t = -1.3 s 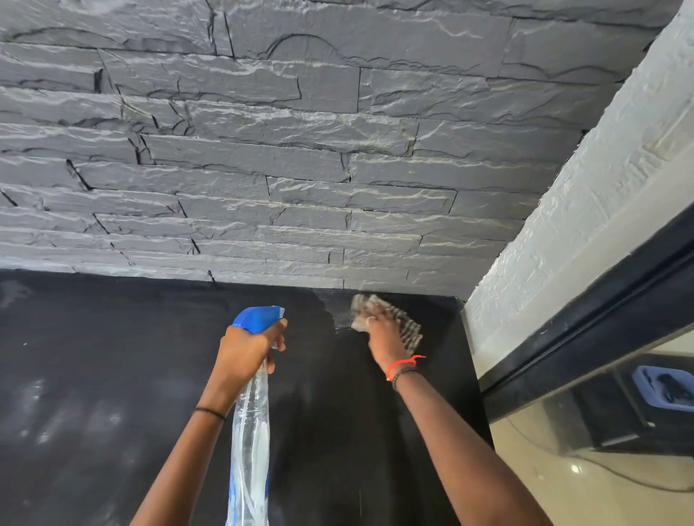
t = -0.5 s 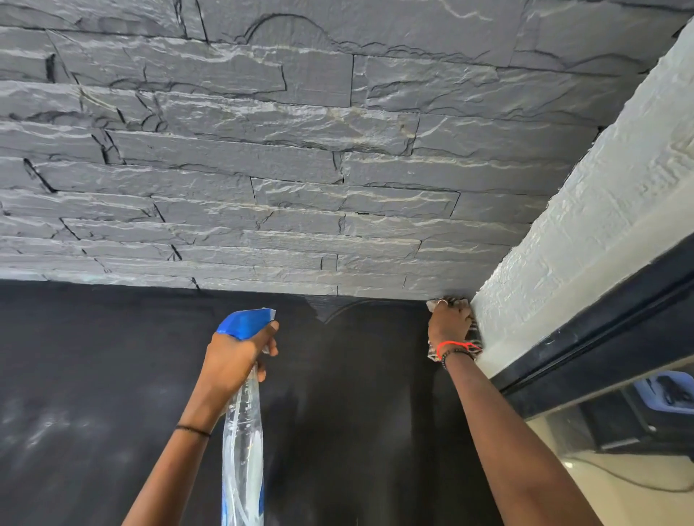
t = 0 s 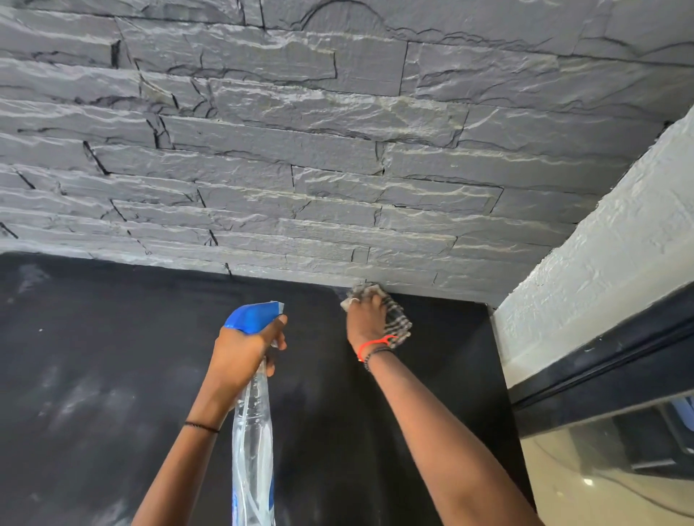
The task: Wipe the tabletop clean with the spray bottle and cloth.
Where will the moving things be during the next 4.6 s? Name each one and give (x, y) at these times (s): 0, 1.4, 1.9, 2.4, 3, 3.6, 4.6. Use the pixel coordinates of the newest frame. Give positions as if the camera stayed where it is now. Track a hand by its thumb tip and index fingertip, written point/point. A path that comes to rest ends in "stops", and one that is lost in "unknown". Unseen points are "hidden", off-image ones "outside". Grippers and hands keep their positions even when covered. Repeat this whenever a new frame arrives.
clear spray bottle with blue nozzle: (253, 418) (147, 442) (138, 465) outside outside outside outside
checkered cloth: (377, 312) (349, 305) (430, 356) (339, 478) (328, 456) outside outside
left hand: (281, 317)/(279, 326) (181, 330)/(179, 349) (179, 345)/(175, 364) (193, 380)/(188, 404) (169, 444)/(163, 464) (164, 484)/(149, 524) outside
right hand: (358, 305)/(363, 293) (335, 312)/(325, 298) (416, 357)/(421, 337) outside/(303, 496) (310, 479)/(301, 450) outside outside

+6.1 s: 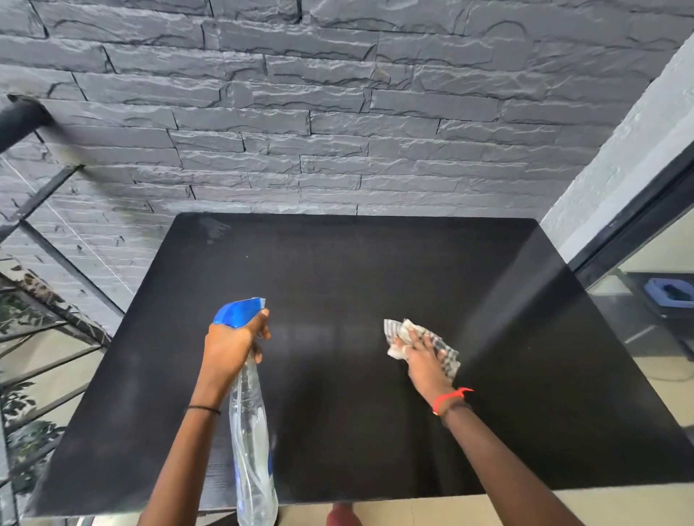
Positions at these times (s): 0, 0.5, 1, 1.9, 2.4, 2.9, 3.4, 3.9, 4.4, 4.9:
clear spray bottle with blue nozzle: (247, 412) (257, 345) (257, 319) (244, 285) (232, 286) (204, 303) (176, 337) (153, 391) (118, 465) (63, 514)
checkered cloth: (421, 346) (403, 365) (351, 273) (333, 242) (347, 226) (286, 281) (302, 257) (292, 378) (267, 365) (298, 411)
left hand: (264, 310)/(262, 331) (269, 263)/(268, 279) (266, 244)/(265, 260) (247, 220)/(247, 231) (231, 225)/(231, 236) (197, 235)/(198, 245) (173, 257)/(173, 263) (149, 292)/(149, 301) (122, 345)/(122, 356) (66, 380)/(70, 392)
right hand: (415, 363)/(392, 336) (404, 398)/(382, 380) (345, 281)/(331, 270) (334, 249)/(313, 239) (339, 230)/(328, 222) (292, 299)/(265, 287) (295, 267)/(279, 256) (296, 411)/(279, 411) (258, 381)/(240, 364) (303, 442)/(272, 416)

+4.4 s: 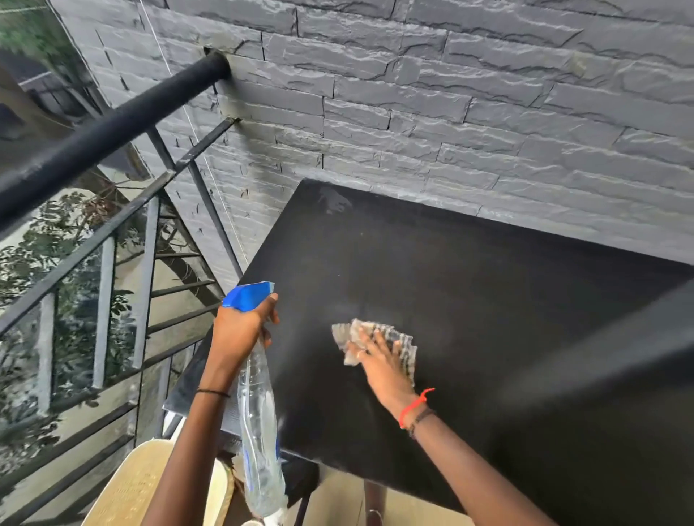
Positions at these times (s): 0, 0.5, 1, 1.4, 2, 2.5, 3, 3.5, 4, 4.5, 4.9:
clear spray bottle with blue nozzle: (256, 398) (212, 424) (173, 449) (156, 428) (170, 384) (204, 334) (232, 290) (253, 266) (265, 242) (267, 236) (264, 236)
checkered cloth: (375, 347) (398, 401) (282, 424) (346, 368) (263, 392) (344, 274) (347, 302) (336, 228) (368, 242) (325, 213) (364, 203)
left hand: (272, 293)/(270, 303) (229, 310)/(229, 322) (190, 332)/(191, 349) (169, 313)/(171, 332) (182, 285)/(182, 300) (216, 246)/(217, 260) (243, 212)/(240, 225) (264, 194)/(262, 207) (275, 176)/(272, 190) stops
right hand: (365, 359)/(349, 337) (399, 432)/(371, 397) (286, 456)/(259, 440) (350, 392)/(321, 361) (263, 438)/(239, 424) (328, 282)/(318, 267) (351, 337)/(327, 316) (323, 232)/(317, 223) (366, 253)/(346, 238) (324, 219)/(307, 212) (359, 209)/(344, 199)

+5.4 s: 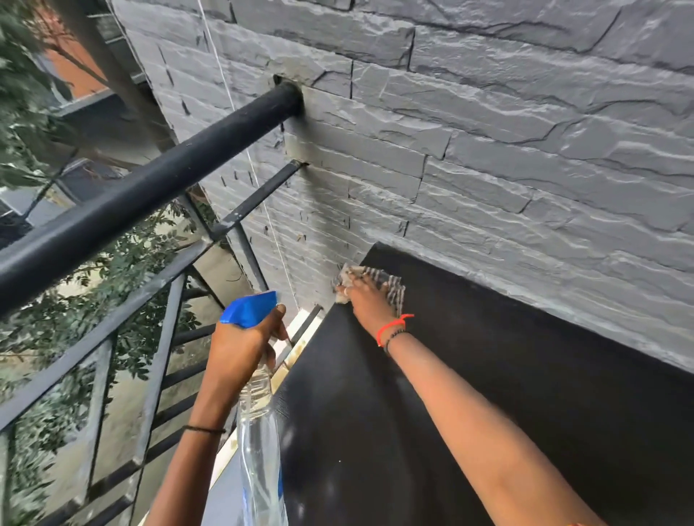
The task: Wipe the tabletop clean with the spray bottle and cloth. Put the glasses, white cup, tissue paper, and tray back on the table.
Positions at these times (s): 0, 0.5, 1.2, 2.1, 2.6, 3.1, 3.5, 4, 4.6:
clear spray bottle with blue nozzle: (257, 411) (212, 491) outside outside outside outside outside outside outside
checkered cloth: (371, 289) (377, 440) outside outside outside outside outside outside outside
left hand: (282, 305)/(279, 318) (234, 371)/(229, 392) outside outside outside outside outside outside outside
right hand: (358, 295)/(342, 285) (379, 470)/(340, 434) outside outside outside outside outside outside outside

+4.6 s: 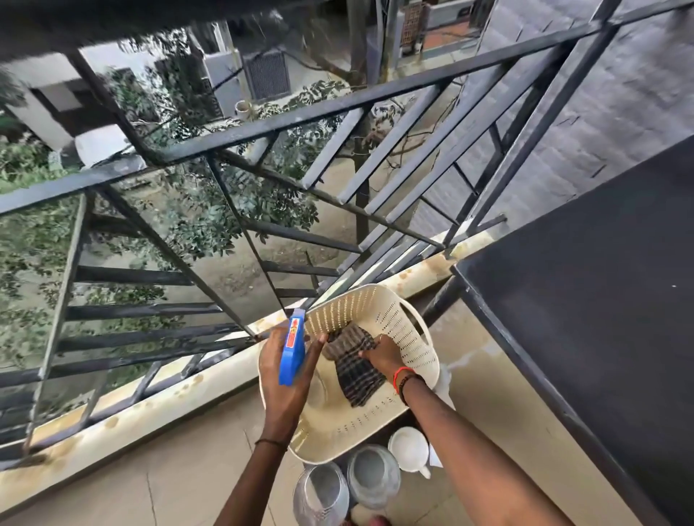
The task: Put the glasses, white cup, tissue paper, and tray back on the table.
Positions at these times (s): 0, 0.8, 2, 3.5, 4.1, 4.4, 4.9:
clear patterned glass: (322, 496) (322, 496) (322, 501) outside outside outside outside
clear patterned glass: (373, 475) (373, 475) (372, 477) outside outside outside outside
left hand: (320, 337)/(305, 322) (334, 410)/(276, 364) (299, 513)/outside outside outside outside outside
right hand: (363, 354)/(370, 348) (412, 398)/(408, 387) (383, 490)/(376, 505) outside outside outside outside

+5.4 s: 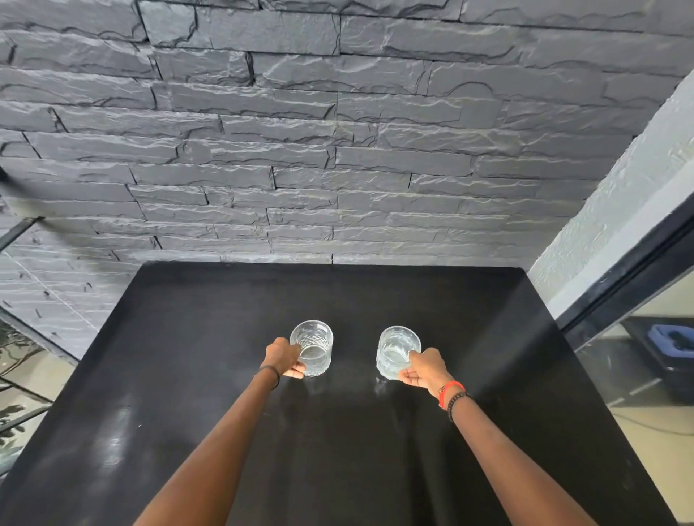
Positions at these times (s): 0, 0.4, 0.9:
left hand: (294, 350)/(297, 357) (296, 343)/(297, 368) (208, 420)/(218, 449)
right hand: (411, 357)/(410, 361) (410, 337)/(417, 352) (358, 385)/(357, 403)

